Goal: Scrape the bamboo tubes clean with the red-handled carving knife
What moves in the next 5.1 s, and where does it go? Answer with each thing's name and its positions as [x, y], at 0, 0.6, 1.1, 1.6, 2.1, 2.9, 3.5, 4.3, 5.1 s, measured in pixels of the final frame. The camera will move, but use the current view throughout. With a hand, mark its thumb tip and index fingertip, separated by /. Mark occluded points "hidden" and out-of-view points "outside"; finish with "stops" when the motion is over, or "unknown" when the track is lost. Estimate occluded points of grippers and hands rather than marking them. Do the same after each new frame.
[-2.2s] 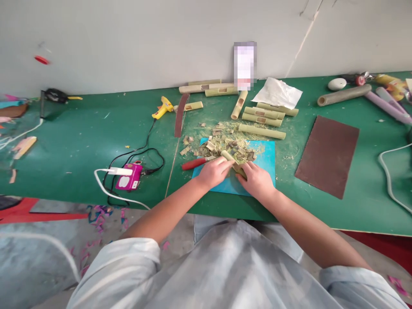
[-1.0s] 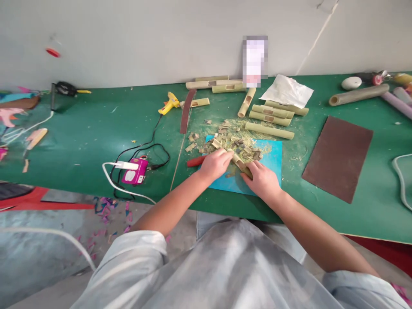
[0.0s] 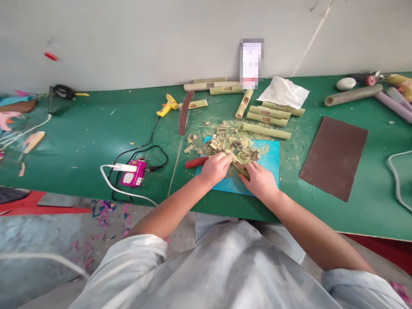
left hand: [231, 161]/[233, 156] [231, 161]/[233, 157] [231, 160]/[234, 156] [229, 152]/[231, 149] [228, 153]/[231, 150] [228, 153]/[231, 149] [229, 154]/[232, 149] [228, 157]/[231, 153] [229, 159]/[233, 156]

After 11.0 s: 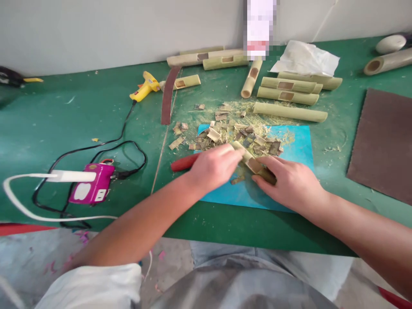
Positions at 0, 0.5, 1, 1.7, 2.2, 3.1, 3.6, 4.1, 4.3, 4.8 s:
left hand: [239, 157]/[243, 153] [238, 155]/[241, 152] [239, 157]/[243, 153] [238, 157]/[243, 153] [238, 157]/[242, 152] [238, 158]/[243, 153] [239, 158]/[242, 154] [237, 157]/[240, 152] [230, 151]/[235, 144] [228, 147]/[233, 137]

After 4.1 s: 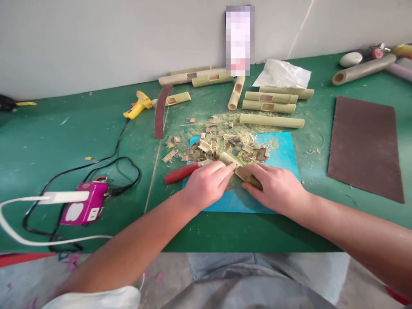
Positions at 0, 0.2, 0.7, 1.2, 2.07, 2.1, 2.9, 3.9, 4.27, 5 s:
small folded piece of brown sandpaper: hidden [220, 154] [221, 156] [212, 161] [218, 163] [218, 163] [219, 168] [221, 174] [222, 179] [225, 177]
left hand: [226, 165]/[230, 160] [220, 160]/[224, 153] [217, 157]/[222, 147] [223, 160]/[227, 156] [226, 162]/[228, 157] [226, 163]/[229, 157] [231, 166]/[235, 162] [232, 169]/[235, 171] [234, 174]/[237, 176] [235, 176]/[237, 174]
right hand: [247, 182]/[246, 172] [248, 183]/[247, 174] [248, 182]/[248, 174] [248, 181]/[248, 172] [249, 182]/[249, 173] [249, 182]/[249, 173] [248, 181]/[249, 173] [255, 179]/[247, 174] [255, 179]/[246, 174] [250, 179]/[245, 174]

